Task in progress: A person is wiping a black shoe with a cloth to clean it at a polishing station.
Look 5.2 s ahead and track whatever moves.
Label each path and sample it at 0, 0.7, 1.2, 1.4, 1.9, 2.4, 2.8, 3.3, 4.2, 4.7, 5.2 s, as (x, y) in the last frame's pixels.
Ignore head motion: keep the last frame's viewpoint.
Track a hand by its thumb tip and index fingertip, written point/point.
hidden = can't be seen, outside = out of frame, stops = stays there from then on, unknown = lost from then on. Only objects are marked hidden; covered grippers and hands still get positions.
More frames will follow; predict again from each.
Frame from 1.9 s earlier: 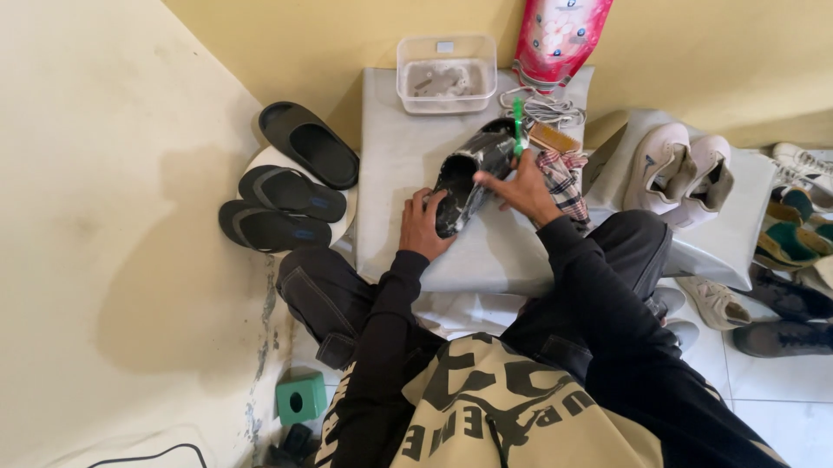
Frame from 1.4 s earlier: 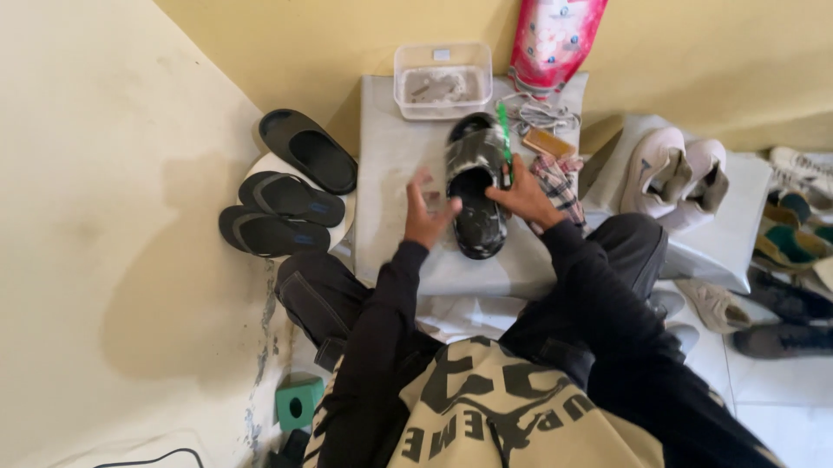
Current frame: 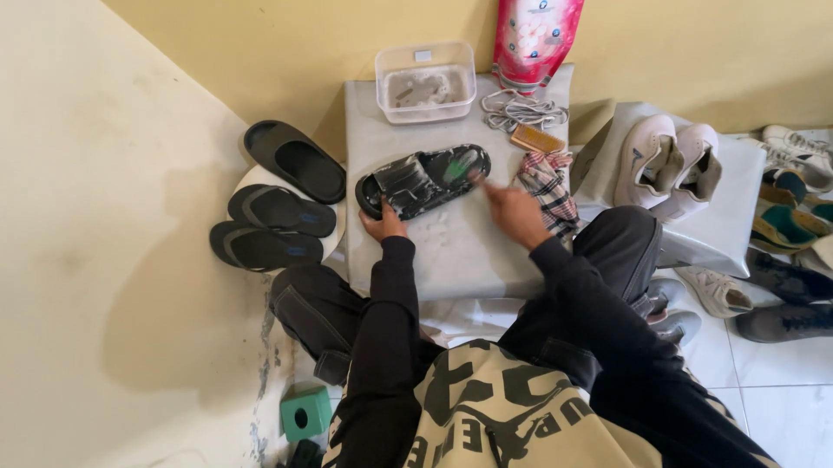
black slide sandal: (423, 181) (426, 184) (428, 181) (427, 182) (427, 181) (428, 182) (428, 181) (427, 180) (427, 182) (417, 188) (442, 212)
green toothbrush: (484, 183) (480, 165) (467, 196) (484, 181) (497, 186) (499, 186) (494, 201) (485, 181) (499, 175) (501, 177) (488, 195)
left hand: (381, 197)/(362, 202) (387, 199)/(376, 200) (386, 199)/(372, 199) (387, 198)/(369, 198) (387, 199)/(369, 197) (387, 198)/(369, 197) (387, 198)/(373, 199) (386, 198)/(378, 199) (387, 197)/(373, 200) (369, 197)/(354, 202) (399, 176)/(394, 197)
right hand: (490, 196)/(479, 183) (492, 173)/(480, 154) (483, 206)/(466, 193) (495, 191)/(484, 174) (510, 192)/(496, 171) (512, 197)/(499, 178) (507, 211)/(495, 197) (494, 189)/(483, 171) (510, 187)/(505, 148) (499, 185)/(503, 166) (528, 168)/(561, 139)

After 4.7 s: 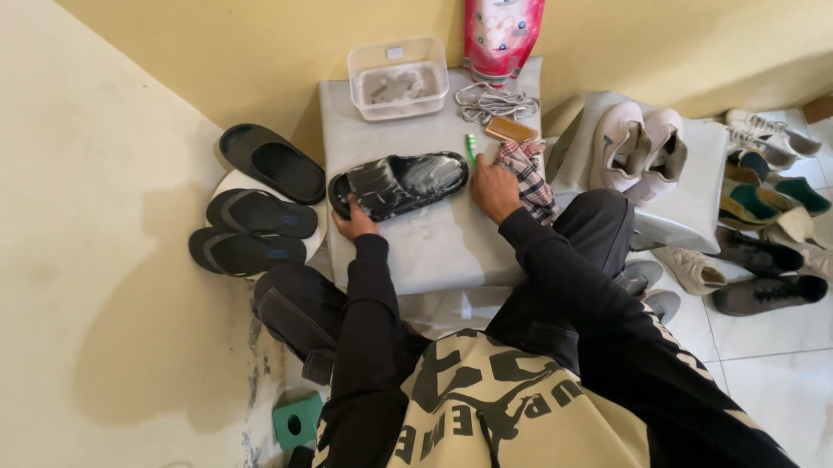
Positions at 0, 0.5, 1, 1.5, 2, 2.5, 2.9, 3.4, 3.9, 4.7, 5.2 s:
black slide sandal: (397, 185) (423, 205) (430, 209) (430, 208) (430, 205) (430, 205) (434, 196) (427, 193) stops
green toothbrush: (474, 164) (459, 178) stops
plaid cloth: (526, 175) (526, 175) (512, 182) (529, 185) (500, 213) (465, 221) (453, 219) (434, 188) (435, 173) (424, 182) (436, 182)
left hand: (349, 195)/(335, 202) (377, 172)/(374, 194) (388, 173)/(379, 193) (381, 181)/(379, 183) (396, 157)/(385, 153) (415, 201)/(401, 167) (410, 192)/(403, 162) (405, 190)/(396, 166) (400, 192)/(400, 163) stops
right hand: (477, 177)/(480, 159) (503, 159)/(533, 128) (536, 152)/(545, 146) (567, 133)/(578, 129) (525, 151)/(520, 146) (459, 181)/(484, 161) (455, 174)/(468, 152) (438, 163)/(441, 153) (438, 127)/(441, 119) (433, 161)/(426, 144) (441, 144)/(439, 119)

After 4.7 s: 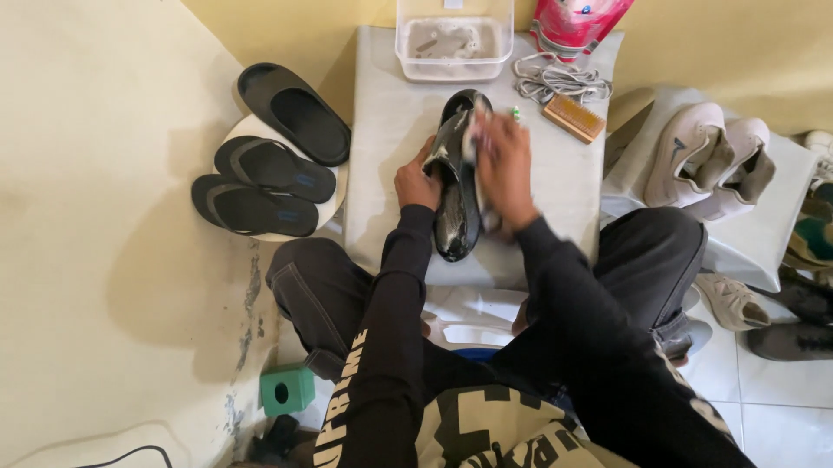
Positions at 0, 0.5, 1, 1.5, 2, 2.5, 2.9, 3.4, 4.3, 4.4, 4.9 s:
plaid cloth: (483, 162) (500, 164) (488, 128) (472, 235) (485, 131) (464, 230) (498, 127) (473, 203) (477, 225) (481, 237) (517, 190)
right hand: (479, 139)/(475, 116) (493, 119)/(497, 87) (475, 106)/(484, 81) (466, 244)/(467, 219) (481, 123)/(485, 109) (477, 239)/(473, 232) (493, 88)/(499, 92) (475, 217)/(470, 195) (473, 244)/(470, 224) (473, 257)/(465, 239) (521, 158)/(529, 140)

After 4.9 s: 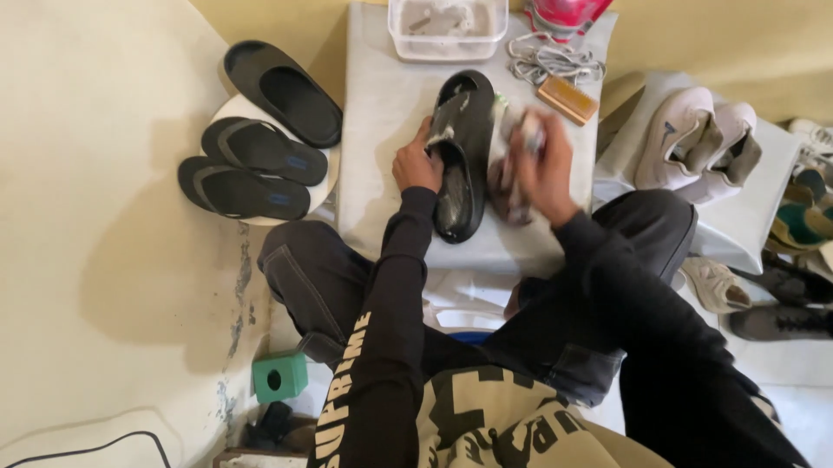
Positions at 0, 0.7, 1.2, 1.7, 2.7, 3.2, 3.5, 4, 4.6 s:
black slide sandal: (462, 156) (468, 163) stops
plaid cloth: (513, 172) (480, 131) (524, 154) (494, 149) (533, 146) (465, 117) (454, 125) (473, 139) (526, 152)
left hand: (433, 152)/(428, 119) (441, 155)/(436, 116) (443, 153)/(439, 115) (448, 156)/(445, 116) (450, 155)/(445, 116) (448, 156)/(445, 141) (454, 161)/(445, 147) (456, 153)/(446, 119) (457, 158)/(441, 123)
right hand: (517, 138)/(525, 120) (473, 136)/(467, 115) (516, 110)/(522, 97) (477, 151)/(478, 134) (531, 96)/(543, 83) (472, 124)/(451, 105) (459, 134)/(447, 114) (484, 160)/(479, 136) (506, 118)/(512, 103)

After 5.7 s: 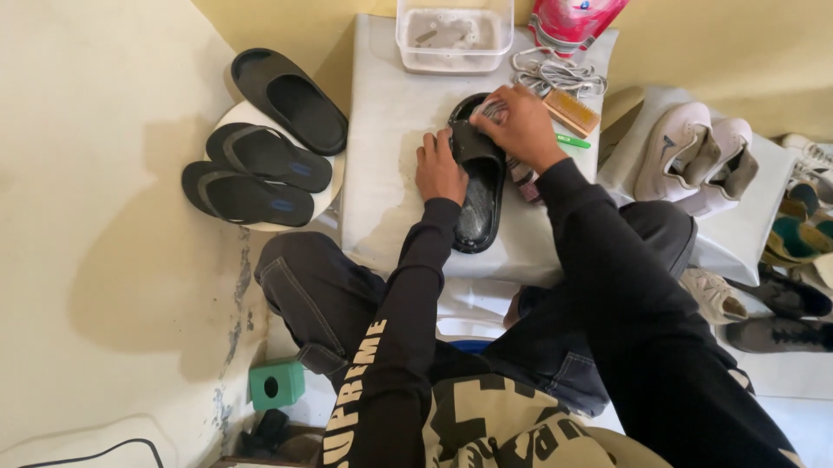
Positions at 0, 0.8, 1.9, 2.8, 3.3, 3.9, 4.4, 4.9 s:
plaid cloth: (515, 153) (537, 156) (543, 133) (463, 109) (461, 129) (486, 129) (458, 128) (457, 127)
left hand: (455, 167)/(450, 134) (455, 166)/(450, 134) (467, 171)/(450, 130) (470, 93)/(478, 69) (471, 131)/(463, 115) (499, 139)/(494, 125) (469, 126)/(462, 105) (459, 140)/(451, 117)
right hand: (473, 117)/(492, 103) (507, 110)/(515, 100) (539, 64)/(541, 73) (488, 172)/(510, 147) (493, 164)/(504, 154) (495, 163)/(508, 153) stops

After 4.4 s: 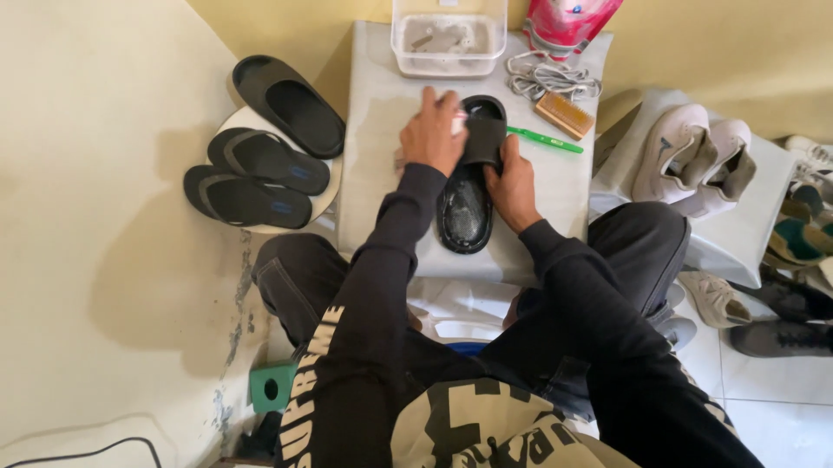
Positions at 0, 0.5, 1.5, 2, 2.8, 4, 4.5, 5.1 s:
plaid cloth: (452, 130) (452, 129) (438, 114) (420, 111) (458, 105) (495, 129) (427, 198) (488, 126)
left hand: (463, 128)/(455, 108) (454, 142)/(446, 119) (432, 111)/(434, 105) (428, 109)/(428, 85) (461, 112)/(459, 102) (502, 139)/(492, 123) (434, 173)/(425, 162) (495, 127)/(489, 116)

